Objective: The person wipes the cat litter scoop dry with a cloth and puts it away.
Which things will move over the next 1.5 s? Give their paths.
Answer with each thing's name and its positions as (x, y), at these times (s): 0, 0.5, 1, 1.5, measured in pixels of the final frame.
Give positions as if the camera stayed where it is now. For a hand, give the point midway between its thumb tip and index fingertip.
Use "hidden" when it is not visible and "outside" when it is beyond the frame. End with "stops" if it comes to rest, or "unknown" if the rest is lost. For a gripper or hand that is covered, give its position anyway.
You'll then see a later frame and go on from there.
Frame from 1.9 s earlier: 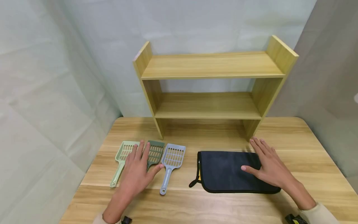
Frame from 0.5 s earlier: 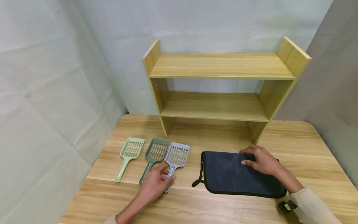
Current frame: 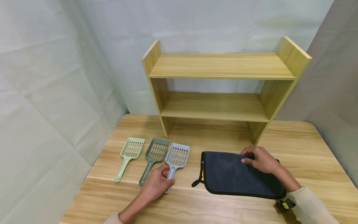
light blue litter scoop: (175, 162) (177, 160) (177, 160) (177, 152)
dark navy cloth: (243, 174) (242, 173) (239, 168) (242, 163)
left hand: (166, 175) (160, 171) (161, 168) (161, 159)
right hand: (235, 160) (240, 159) (244, 158) (248, 149)

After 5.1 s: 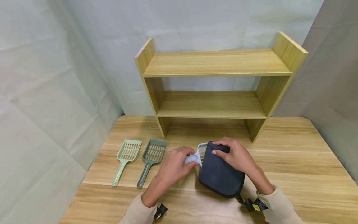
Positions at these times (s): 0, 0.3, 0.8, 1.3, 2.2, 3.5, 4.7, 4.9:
light blue litter scoop: (201, 156) (200, 154) (200, 155) (201, 156) (199, 153) (199, 152) (199, 152) (195, 150)
dark navy cloth: (222, 170) (223, 167) (222, 169) (220, 173) (223, 167) (222, 166) (220, 168) (225, 163)
left hand: (190, 160) (187, 158) (188, 159) (191, 161) (186, 156) (187, 156) (185, 156) (181, 153)
right hand: (206, 148) (210, 146) (208, 149) (203, 152) (212, 146) (211, 146) (208, 149) (215, 143)

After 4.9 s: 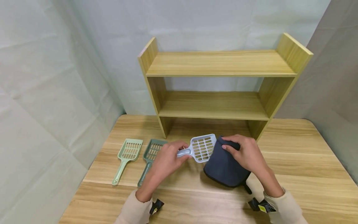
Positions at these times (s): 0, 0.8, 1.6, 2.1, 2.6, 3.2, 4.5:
light blue litter scoop: (197, 150) (197, 148) (201, 146) (196, 144) (196, 143) stops
dark navy cloth: (227, 164) (226, 159) (210, 168) (220, 162) (220, 161) (212, 166) (213, 167)
left hand: (183, 153) (181, 151) (185, 149) (180, 147) stops
right hand: (217, 144) (221, 135) (211, 143) (217, 140) (218, 138) (214, 143) (213, 144)

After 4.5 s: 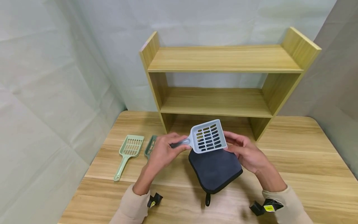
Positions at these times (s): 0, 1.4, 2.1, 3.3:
light blue litter scoop: (199, 139) (203, 156) (195, 153) (192, 149)
dark navy cloth: (215, 164) (232, 161) (229, 157) (228, 159)
left hand: (183, 143) (186, 156) (180, 153) (176, 150)

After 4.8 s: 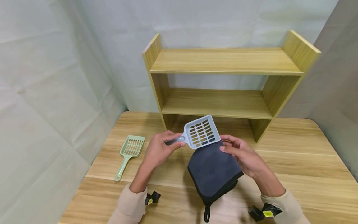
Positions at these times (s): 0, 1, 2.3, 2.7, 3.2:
light blue litter scoop: (194, 135) (195, 133) (198, 135) (193, 133) (185, 128)
dark navy cloth: (214, 169) (209, 169) (205, 176) (214, 170) (220, 163)
left hand: (178, 140) (180, 139) (183, 140) (178, 138) (170, 135)
right hand: (212, 144) (210, 148) (203, 157) (210, 153) (216, 146)

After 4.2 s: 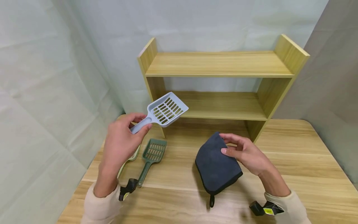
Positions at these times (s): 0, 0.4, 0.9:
light blue litter scoop: (160, 114) (154, 105) (151, 81)
left hand: (142, 122) (136, 113) (133, 88)

